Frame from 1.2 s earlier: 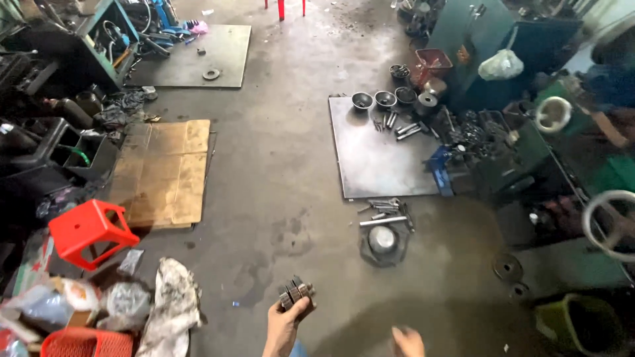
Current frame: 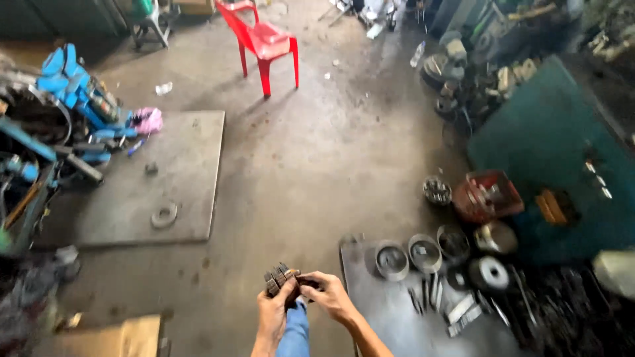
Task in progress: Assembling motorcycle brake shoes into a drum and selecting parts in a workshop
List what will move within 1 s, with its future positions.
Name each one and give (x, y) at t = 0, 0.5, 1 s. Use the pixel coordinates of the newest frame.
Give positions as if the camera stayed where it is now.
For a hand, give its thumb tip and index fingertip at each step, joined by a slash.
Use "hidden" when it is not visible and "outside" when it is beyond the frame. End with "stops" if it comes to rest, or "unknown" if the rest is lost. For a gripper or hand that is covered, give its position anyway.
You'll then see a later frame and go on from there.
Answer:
stack of dark metal parts: (281, 281) (309, 101) (323, 19)
left hand: (292, 282)/(294, 275) (313, 101)/(315, 102) (328, 19)/(328, 21)

